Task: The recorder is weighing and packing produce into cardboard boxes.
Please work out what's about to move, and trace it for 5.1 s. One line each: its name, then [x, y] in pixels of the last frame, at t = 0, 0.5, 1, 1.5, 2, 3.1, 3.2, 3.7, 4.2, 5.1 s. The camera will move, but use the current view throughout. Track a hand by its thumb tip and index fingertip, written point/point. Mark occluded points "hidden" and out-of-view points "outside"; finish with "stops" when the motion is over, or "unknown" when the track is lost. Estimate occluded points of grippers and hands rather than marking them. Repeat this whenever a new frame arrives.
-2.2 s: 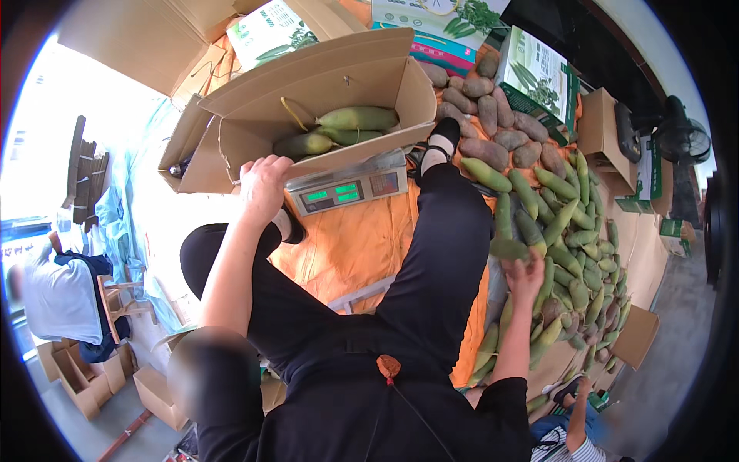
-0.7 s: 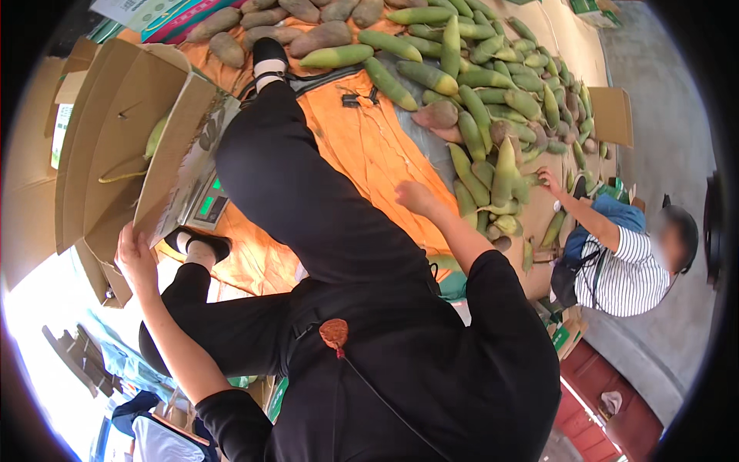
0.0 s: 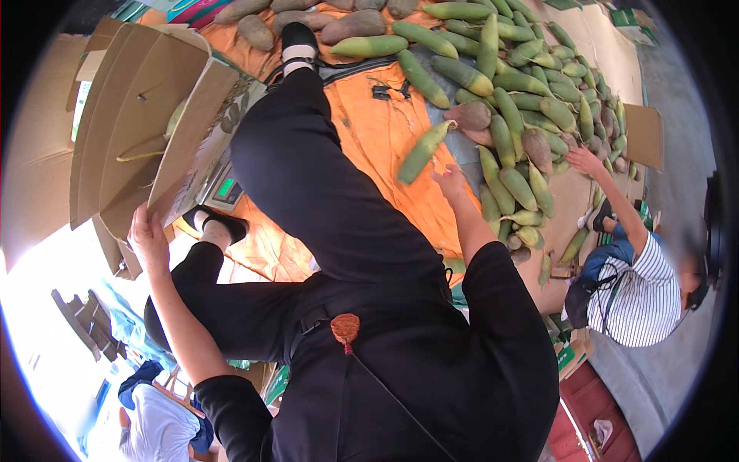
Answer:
plump pale green radish: [423, 152] [400, 131] [415, 104] outside [175, 141] stops
green radish with long root: hidden hidden hidden hidden hidden [421, 72] [416, 78] [408, 64] [395, 46] [140, 197]
left hand: [152, 216]/[148, 202] [156, 221]/[152, 208] [161, 217]/[160, 203] [156, 215]/[153, 195] [152, 218]/[150, 201] [156, 209]/[147, 193] [156, 207]/[146, 193] [159, 203]/[150, 190] [161, 228]/[148, 214] [151, 221]/[142, 208]
right hand: [430, 173]/[445, 166] [388, 134]/[401, 132] [398, 130]/[412, 115] [249, 40]/outside [149, 86]/[142, 54] [419, 96]/[438, 71] [418, 102]/[433, 78] [428, 113]/[424, 92] [389, 73]/[395, 50] [119, 118]/[109, 96]

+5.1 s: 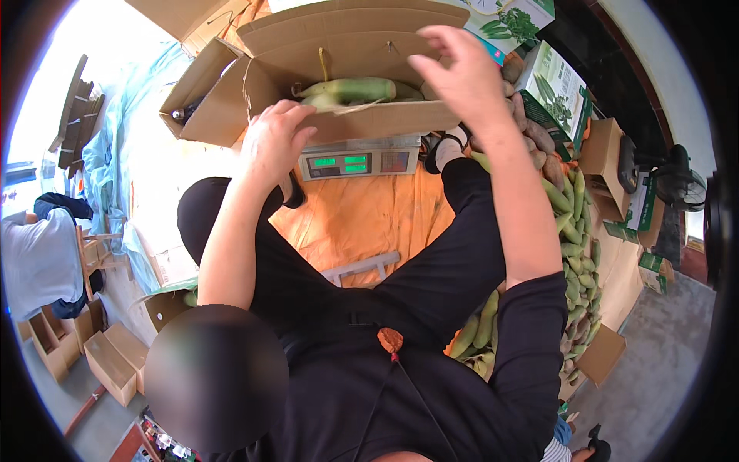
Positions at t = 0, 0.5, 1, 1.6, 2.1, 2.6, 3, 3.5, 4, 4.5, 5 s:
open cardboard produce box with rope handle: [356, 75] [356, 75] [356, 75] [356, 75] [360, 76] [354, 79] [353, 81] [247, 97] [156, 203] [173, 243] [150, 243]
green radish with long root: [323, 103] [291, 106] stops
left hand: [309, 128]/[311, 110] [300, 116]/[297, 96] [297, 112]/[297, 91] [274, 98]/[242, 74] [255, 94]/[230, 75] [263, 103]/[245, 111] [259, 108]/[250, 113] [188, 148]/[189, 155] [133, 248]/[130, 255] [150, 262]/[151, 265] [266, 203]/[264, 201]
right hand: [417, 59]/[427, 37] [515, 122]/[518, 116] [514, 124]/[516, 119] [479, 94]/[481, 93] [460, 100]/[468, 100] [458, 95]/[466, 102] [461, 91]/[464, 97] [378, 57]/[390, 62] [227, 159]/[235, 155] [233, 206]/[242, 205] [287, 101]/[290, 107]

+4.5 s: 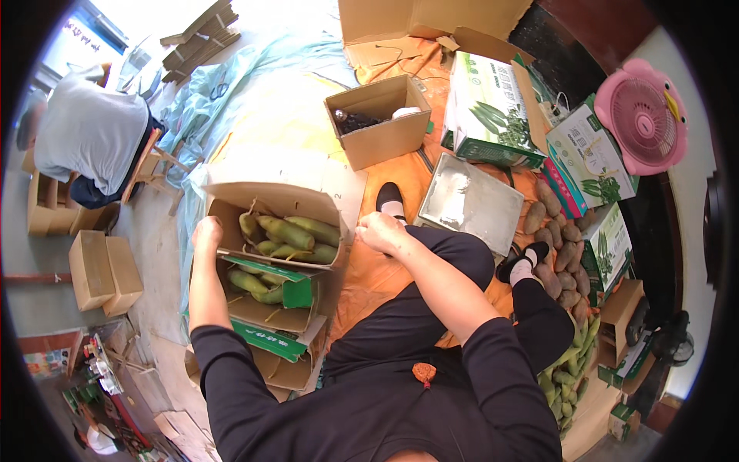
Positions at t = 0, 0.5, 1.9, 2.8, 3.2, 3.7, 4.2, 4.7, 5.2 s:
green and white cardboard produce box: [494, 110] [494, 110] [494, 110] [494, 112] [499, 106] [509, 111] [507, 172] [501, 193] [505, 188]
left hand: [220, 223]/[217, 226] [377, 242]/[374, 239] [449, 157]/[447, 152] [528, 163]/[533, 159] [522, 140]/[520, 136] [512, 138]/[515, 128] [533, 244]/[535, 236] [472, 222]/[491, 207] [449, 247]/[461, 231]
right hand: [359, 231]/[362, 234] [485, 192]/[481, 195] [521, 267]/[522, 261] [519, 273]/[520, 263] [520, 271]/[520, 265] [523, 263]/[524, 255] [526, 252]/[528, 245] [539, 253]/[550, 238] [555, 338]/[556, 333]

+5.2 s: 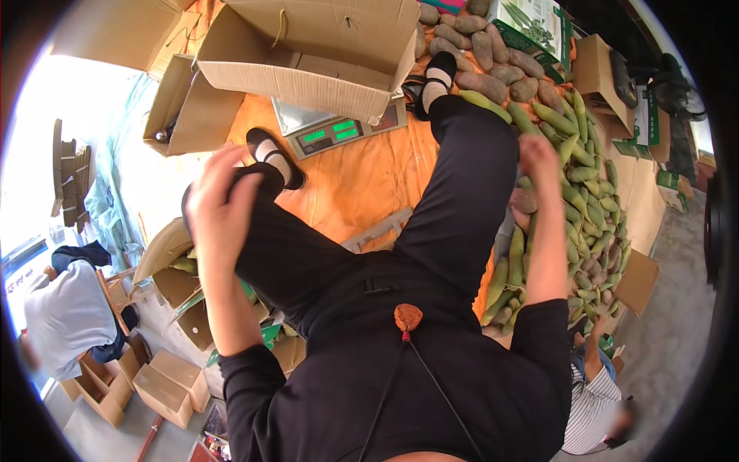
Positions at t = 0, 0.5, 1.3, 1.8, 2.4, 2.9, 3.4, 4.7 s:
small folding stool: [379, 231] [372, 232] [366, 240] [369, 233] [381, 232] hidden hidden hidden
right hand: [523, 146]/[521, 138] [463, 184]/[457, 184] [455, 81]/[448, 82] [421, 38]/[418, 41] [450, 77]/[447, 79] [451, 166]/[446, 167] [435, 185]/[431, 186] [441, 207]/[439, 209]

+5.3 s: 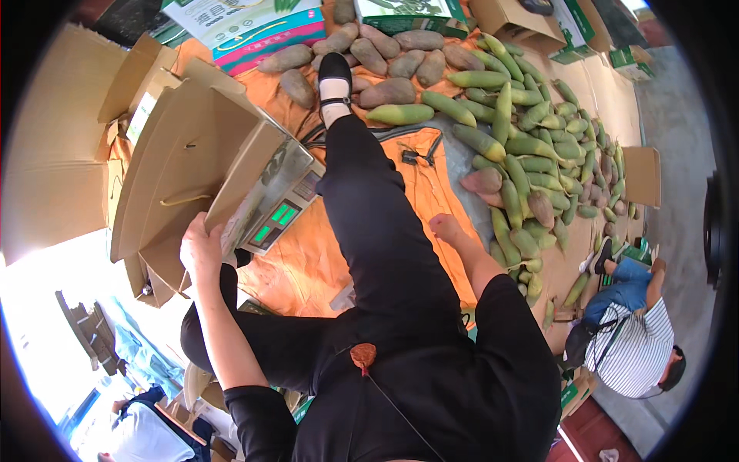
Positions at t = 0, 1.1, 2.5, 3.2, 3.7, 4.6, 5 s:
smooth green radish: [400, 113] [413, 125] [178, 195] hidden hidden hidden hidden
right hand: [430, 225]/[429, 227] [396, 132]/[391, 127] [200, 204]/[179, 183] [197, 188]/[182, 167] [451, 182]/[451, 176] [483, 187]/[502, 175] [471, 184]/[492, 171]

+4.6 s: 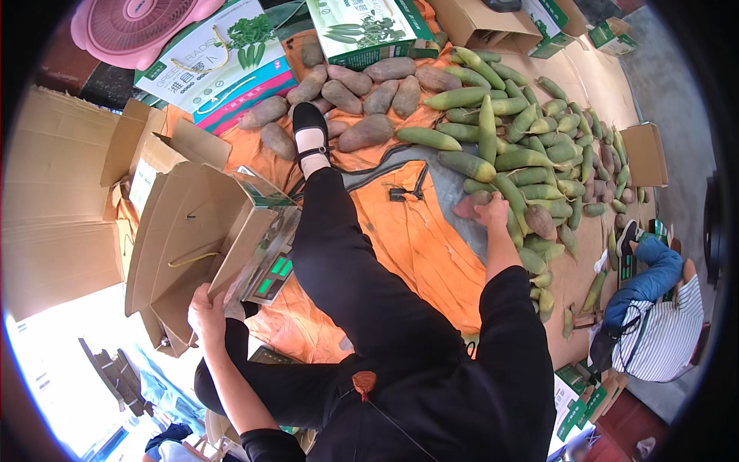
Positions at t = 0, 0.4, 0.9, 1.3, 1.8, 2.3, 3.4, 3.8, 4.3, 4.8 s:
reddish sweet potato: [475, 204] [464, 205] [388, 142] [187, 228] hidden hidden [249, 205] [249, 205] hidden hidden
brownish sweet potato: [540, 222] [540, 222] [540, 222] [540, 222] [540, 222] [540, 222] [519, 217] [408, 158] [181, 250] hidden
right hand: [475, 210]/[494, 193] [463, 210]/[482, 192] [397, 157]/[421, 114] [200, 244]/[176, 200] [222, 228]/[212, 214] [461, 213]/[462, 203] [515, 231]/[529, 209] [422, 175]/[441, 120] [203, 269]/[184, 229] [283, 175]/[283, 155]

